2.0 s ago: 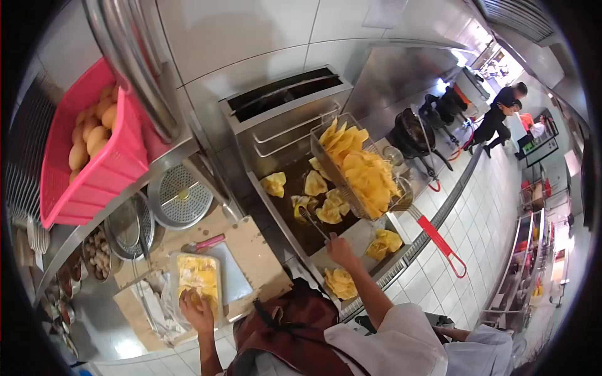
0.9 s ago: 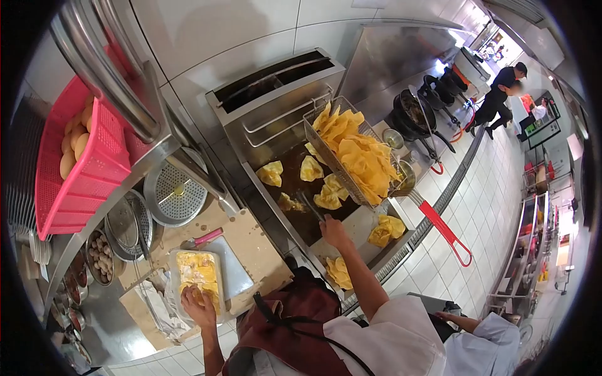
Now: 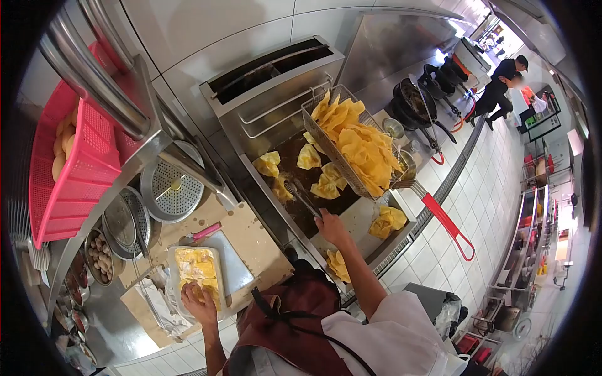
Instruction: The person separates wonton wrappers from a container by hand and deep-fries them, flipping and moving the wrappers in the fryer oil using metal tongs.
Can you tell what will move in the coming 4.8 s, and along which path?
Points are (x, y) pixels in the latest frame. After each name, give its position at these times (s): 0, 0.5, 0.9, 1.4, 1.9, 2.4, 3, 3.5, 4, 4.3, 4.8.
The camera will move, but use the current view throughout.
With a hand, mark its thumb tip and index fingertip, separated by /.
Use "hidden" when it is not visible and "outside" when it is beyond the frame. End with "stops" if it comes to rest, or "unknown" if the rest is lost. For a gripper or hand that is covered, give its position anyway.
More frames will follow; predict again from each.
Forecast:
metal tongs: (303, 199) (302, 209) (312, 199) (304, 209) (309, 205) (313, 195) (318, 207) (319, 211) (321, 213) (328, 208) (314, 194)
yellow folded wonton: (282, 189) (286, 187) (298, 184) (298, 184) (298, 184) (297, 188) (292, 206) (292, 206) (292, 206) (310, 207) (308, 201)
right hand: (317, 219)/(322, 212) (316, 224)/(319, 217) (324, 213)/(327, 205) (319, 222)/(321, 214) (317, 216)/(321, 209) (325, 212)/(328, 205) (324, 218)/(320, 211) (332, 225)/(334, 220) (333, 231)/(336, 227) (341, 228)/(344, 223) (326, 216)/(329, 213)

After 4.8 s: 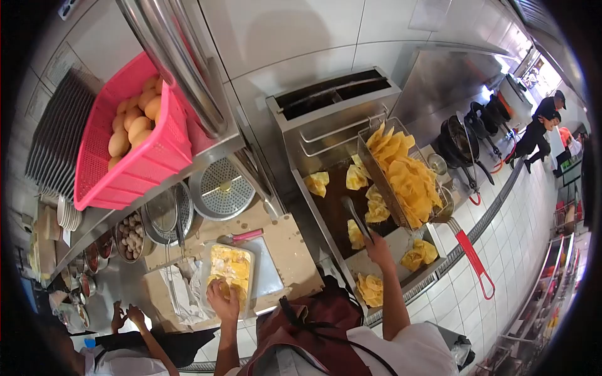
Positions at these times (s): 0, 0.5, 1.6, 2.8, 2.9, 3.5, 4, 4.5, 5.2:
metal tongs: (357, 218) (333, 198) (343, 194) (350, 205) (345, 206) (358, 209) (377, 213) (365, 222) (381, 222)
yellow folded wonton: (356, 178) (356, 178) (336, 171) (343, 178) (343, 177) (349, 171) stops
yellow folded wonton: (375, 195) (375, 195) (375, 195) (375, 195) (375, 195) (375, 195) (378, 198) (354, 191) (354, 191)
right hand: (365, 240)/(368, 238) (340, 212)/(338, 216) (349, 219)/(354, 214) (353, 227)/(361, 223) (349, 225)/(356, 223) (356, 228)/(358, 228) (371, 225)/(368, 225) (365, 244)/(371, 240) (377, 234)/(372, 237)

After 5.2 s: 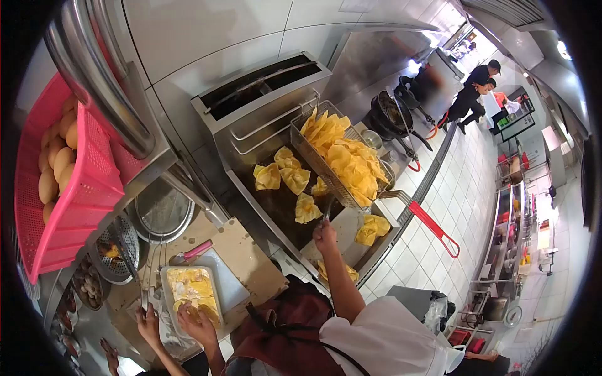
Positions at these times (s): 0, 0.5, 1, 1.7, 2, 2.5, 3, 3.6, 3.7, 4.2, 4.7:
metal tongs: (327, 207) (324, 202) (321, 212) (321, 203) (318, 206) (301, 196) (293, 188) (285, 195) stops
yellow folded wonton: (286, 159) (286, 159) (286, 159) (286, 159) (286, 159) (286, 159) (286, 172) (311, 179) stops
yellow folded wonton: (322, 187) (317, 184) (308, 184) (310, 191) (316, 192) (326, 196) stops
yellow folded wonton: (295, 179) (295, 179) (295, 179) (295, 179) (295, 179) (295, 179) (297, 197) (307, 203) stops
right hand: (326, 219)/(321, 222) (324, 218)/(320, 222) (325, 231)/(329, 228) (325, 220)/(328, 219) (326, 229)/(326, 227) (309, 214)/(311, 209) (302, 203)/(304, 202) (297, 212)/(296, 213) stops

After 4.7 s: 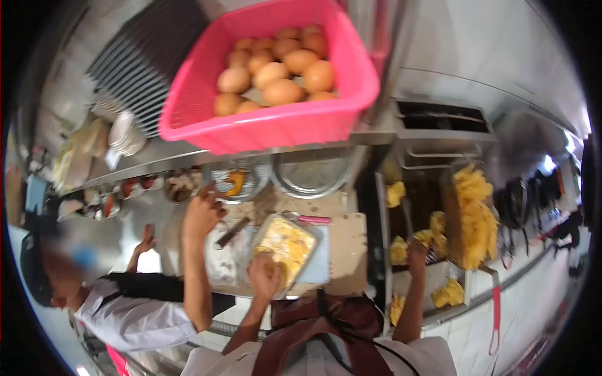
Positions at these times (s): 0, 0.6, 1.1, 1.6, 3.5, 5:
metal tongs: (408, 220) (411, 223) (426, 217) (418, 222) (419, 228) (414, 209)
yellow folded wonton: (395, 194) (423, 199) (398, 201) stops
right hand: (411, 241)/(407, 240) (412, 241)/(413, 243) (420, 234)/(423, 234) (412, 240)/(411, 240) (411, 254)/(413, 252) (409, 224)/(413, 219)

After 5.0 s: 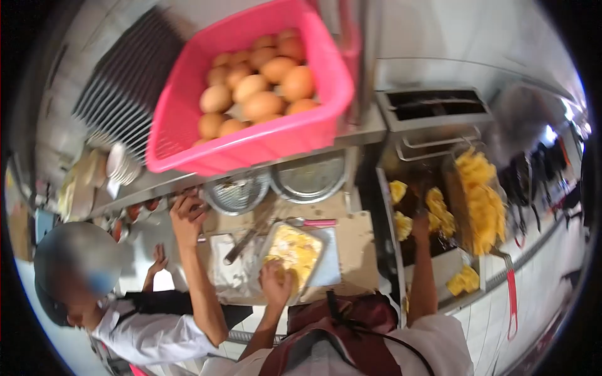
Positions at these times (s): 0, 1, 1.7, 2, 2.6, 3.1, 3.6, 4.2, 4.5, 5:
metal tongs: (420, 199) (425, 214) (423, 214) (424, 220) (416, 216) (413, 215) (413, 209) (414, 214) stops
right hand: (416, 215)/(419, 209) (424, 231)/(423, 228) (423, 233)/(422, 232) (423, 239)/(427, 235) (414, 236)/(419, 231) (415, 233)/(417, 229) (416, 232)/(423, 226) stops

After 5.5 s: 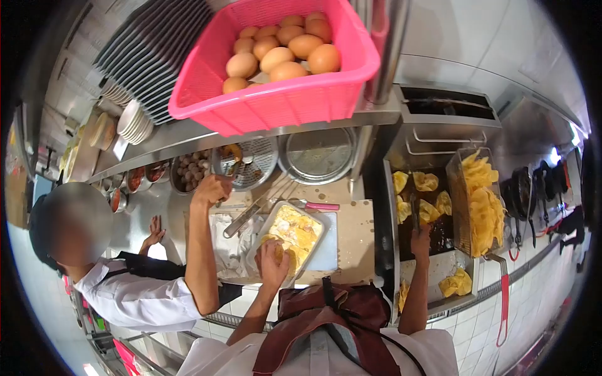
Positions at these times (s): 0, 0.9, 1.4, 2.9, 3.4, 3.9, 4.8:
metal tongs: (416, 211) (425, 218) (433, 230) (432, 229) (414, 232) (435, 207) (428, 193)
yellow folded wonton: (428, 211) (438, 213) (437, 212) (434, 209) (437, 205) (443, 202) (438, 200)
right hand: (414, 230)/(421, 226) (422, 237)/(431, 233) (427, 247)/(436, 244) (426, 247)/(434, 244) (414, 253)/(423, 247) (429, 226)/(437, 224) (422, 209)/(435, 207)

